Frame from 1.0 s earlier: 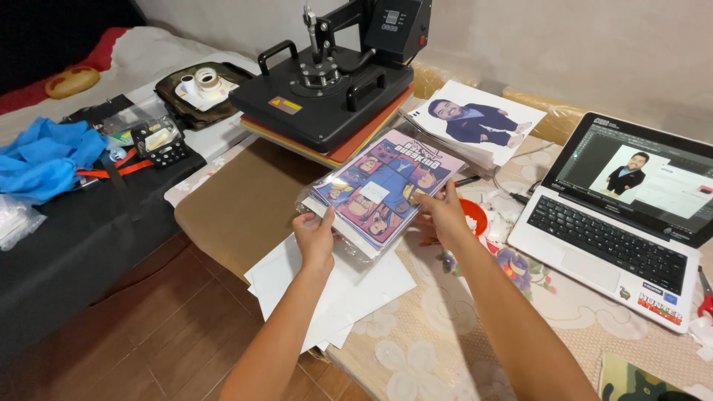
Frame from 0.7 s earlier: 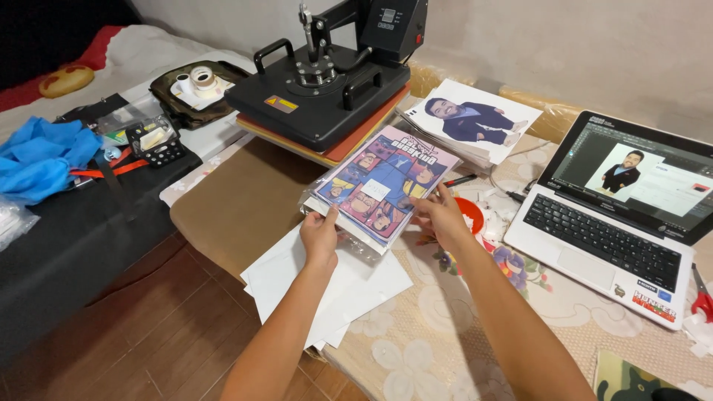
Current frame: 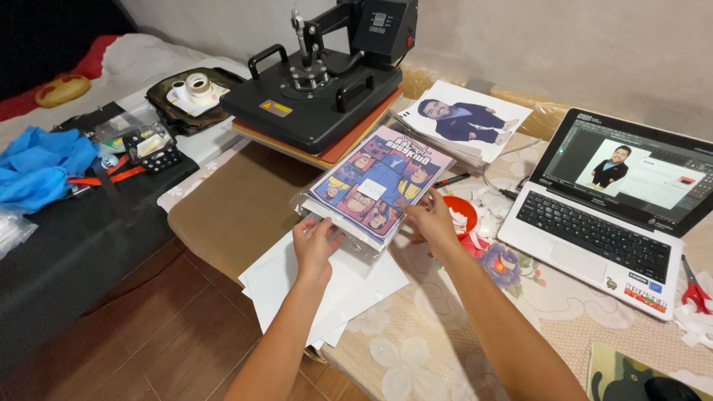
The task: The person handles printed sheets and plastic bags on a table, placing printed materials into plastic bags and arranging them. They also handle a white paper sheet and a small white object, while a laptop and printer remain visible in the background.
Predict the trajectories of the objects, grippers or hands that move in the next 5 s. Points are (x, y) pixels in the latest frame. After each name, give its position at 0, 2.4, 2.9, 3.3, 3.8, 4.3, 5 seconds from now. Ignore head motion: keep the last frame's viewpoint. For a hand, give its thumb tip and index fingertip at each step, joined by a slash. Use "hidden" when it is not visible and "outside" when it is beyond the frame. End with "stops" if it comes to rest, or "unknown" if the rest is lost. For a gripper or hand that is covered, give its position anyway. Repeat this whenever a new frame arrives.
white paper sheet: hidden hidden (517, 361) (528, 335) (518, 343) (514, 343) (527, 349)
green cat-print mouse pad: (644, 376) outside outside outside stops
black computer mouse: (671, 391) outside outside outside stops
right hand: (401, 206)/(430, 188) outside outside (588, 332)/(584, 313) (516, 278)/(514, 272) (527, 272)/(522, 268) (529, 264)/(528, 272)

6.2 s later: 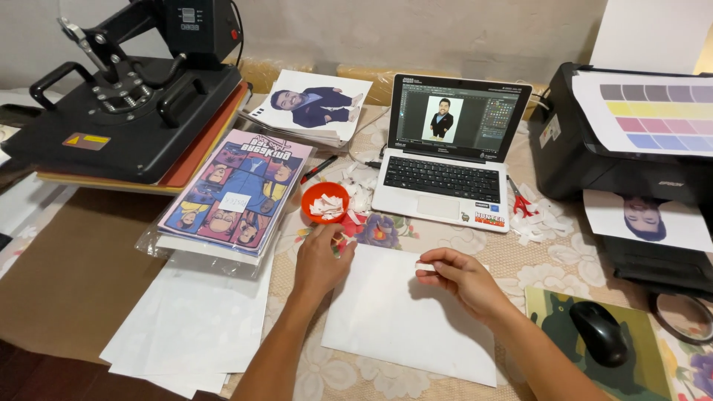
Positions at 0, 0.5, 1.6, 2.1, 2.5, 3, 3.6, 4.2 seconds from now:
small white strip of tape: (424, 266) (434, 272) (431, 277) (438, 275) (434, 277) (464, 256) (469, 259) (473, 261)
left hand: (353, 246)/(344, 231) (338, 215)/(352, 210) (356, 212)/(359, 219) (356, 211)/(359, 219) (360, 205)/(360, 205) (432, 232)/(435, 229) (466, 249)/(466, 255) (473, 260)/(476, 265)
right hand: (439, 266)/(425, 260) (451, 274)/(442, 277) (437, 281)/(430, 268) (439, 279)/(433, 274) (438, 278)/(433, 274) (461, 261)/(463, 248) (472, 269)/(479, 255) (478, 269)/(482, 264)

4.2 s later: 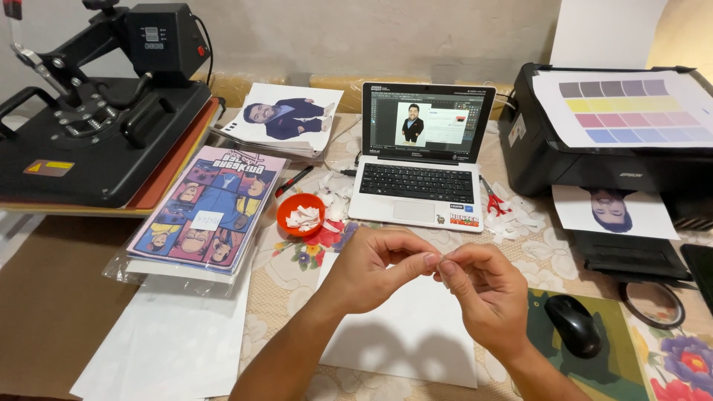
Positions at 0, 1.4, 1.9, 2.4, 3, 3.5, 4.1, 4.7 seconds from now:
small white strip of tape: (439, 262) (451, 262) (453, 265) (454, 267) (457, 261) (455, 262) (458, 276) (456, 265)
left hand: (437, 260)/(440, 265) (445, 262)/(449, 264) (447, 267)/(453, 267) (450, 274)/(449, 269) (451, 261)/(451, 263) (447, 259)/(448, 260) (447, 263)/(447, 264) (443, 263)/(446, 241)
right hand: (446, 269)/(449, 264) (455, 271)/(460, 265) (456, 272)/(461, 267) (453, 272)/(464, 264) (453, 272)/(464, 255) (452, 274)/(456, 275) (451, 289)/(452, 271) (470, 278)/(461, 270)

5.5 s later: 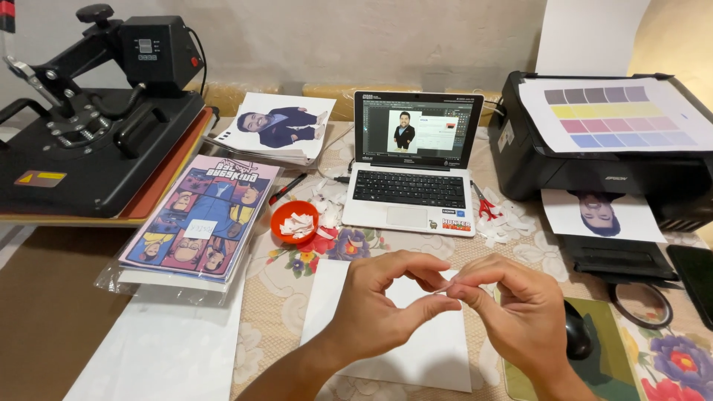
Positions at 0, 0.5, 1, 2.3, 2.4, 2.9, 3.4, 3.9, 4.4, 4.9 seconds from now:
white paper sheet: (387, 323) (387, 323) (387, 323) (387, 323) (387, 323) (387, 323) (387, 323) (391, 322) (398, 299) (401, 234)
small white strip of tape: (444, 287) (448, 293) (448, 283) (432, 269) (400, 247) hidden hidden hidden hidden hidden
left hand: (459, 308)/(447, 269) (440, 292)/(441, 252) (436, 282)/(428, 253) (416, 268)/(416, 264) (380, 242)/(380, 236) (290, 220)/(299, 210) (307, 238)/(311, 249) (340, 265)/(322, 258) (349, 243)/(345, 217) (343, 281)/(332, 294)
right hand: (453, 288)/(456, 293) (466, 286)/(455, 298) (472, 311)/(450, 275) (469, 273)/(449, 281) (467, 271)/(447, 274) (421, 300)/(424, 294) (447, 289)/(454, 270) (451, 286)/(457, 266) (431, 268)/(428, 226) (462, 240)/(459, 212)

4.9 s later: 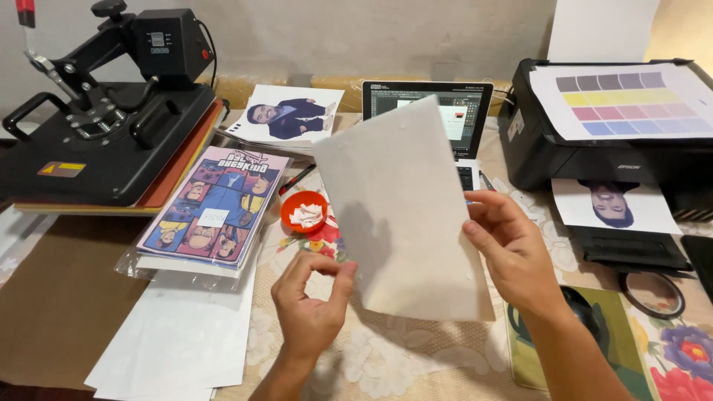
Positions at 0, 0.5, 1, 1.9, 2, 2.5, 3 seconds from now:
white paper sheet: (403, 212) (408, 188) (367, 182) (398, 212) (400, 223) (414, 266) (393, 259)
left hand: (349, 265)/(338, 277) (475, 358)/(431, 267) (414, 258)/(387, 215) (433, 268)/(438, 243) (427, 272)/(430, 243) (412, 298)/(409, 301) (404, 290)/(400, 286)
right hand: (467, 225)/(465, 198) (465, 248)/(474, 227) (443, 272)/(470, 279) (456, 284)/(463, 285) (452, 288)/(452, 284) (439, 319)/(416, 311) (427, 306)/(416, 292)

